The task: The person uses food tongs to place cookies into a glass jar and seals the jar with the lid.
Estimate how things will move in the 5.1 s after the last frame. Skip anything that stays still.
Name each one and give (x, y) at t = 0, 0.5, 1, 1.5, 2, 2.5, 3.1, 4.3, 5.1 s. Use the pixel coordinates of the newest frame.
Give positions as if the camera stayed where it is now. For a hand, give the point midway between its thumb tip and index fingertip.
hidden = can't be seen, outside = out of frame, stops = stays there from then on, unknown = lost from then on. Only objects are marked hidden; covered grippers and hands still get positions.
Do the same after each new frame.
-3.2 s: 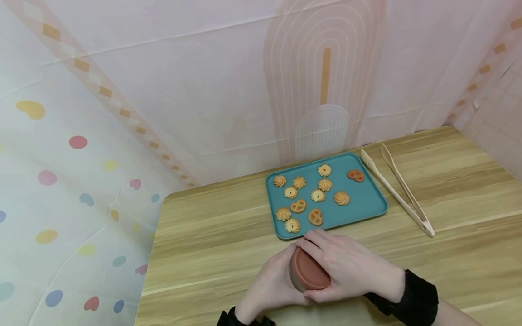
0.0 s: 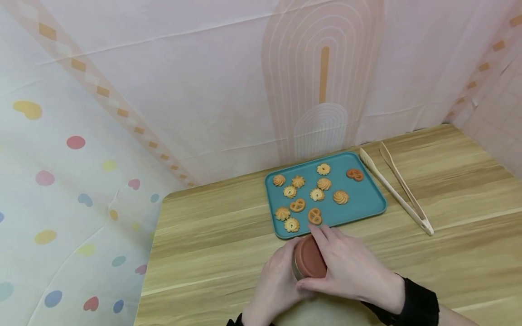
round reddish-brown jar lid: (315, 256) (313, 257) (313, 261) (314, 261) (312, 255) (313, 255) (314, 258) (343, 231) (352, 226)
left hand: (300, 259) (299, 259) (297, 259) (299, 259) (296, 253) (298, 255) (298, 257) (299, 257) (291, 253)
right hand: (291, 250) (290, 254) (288, 258) (287, 261) (289, 248) (290, 253) (289, 256) (317, 228) (327, 224)

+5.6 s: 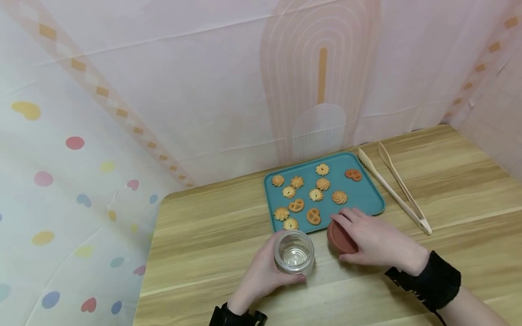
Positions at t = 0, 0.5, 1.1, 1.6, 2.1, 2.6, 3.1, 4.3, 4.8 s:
round reddish-brown jar lid: (345, 236) (343, 250) stops
cream food tongs: (396, 187) (396, 187) (396, 187) (396, 187) (396, 187) (396, 187) (396, 187) (396, 188) (402, 179)
right hand: (322, 236) (319, 250) (317, 253) (319, 251) (318, 249) (322, 223) (356, 199) (382, 195) (393, 189)

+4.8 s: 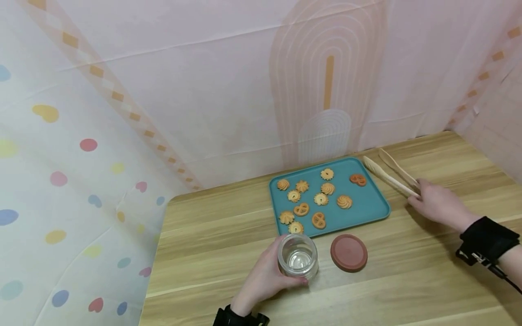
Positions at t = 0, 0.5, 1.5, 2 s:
cream food tongs: (407, 183) (410, 180) (379, 195) hidden
right hand: (398, 193) (401, 186) (370, 202) unknown

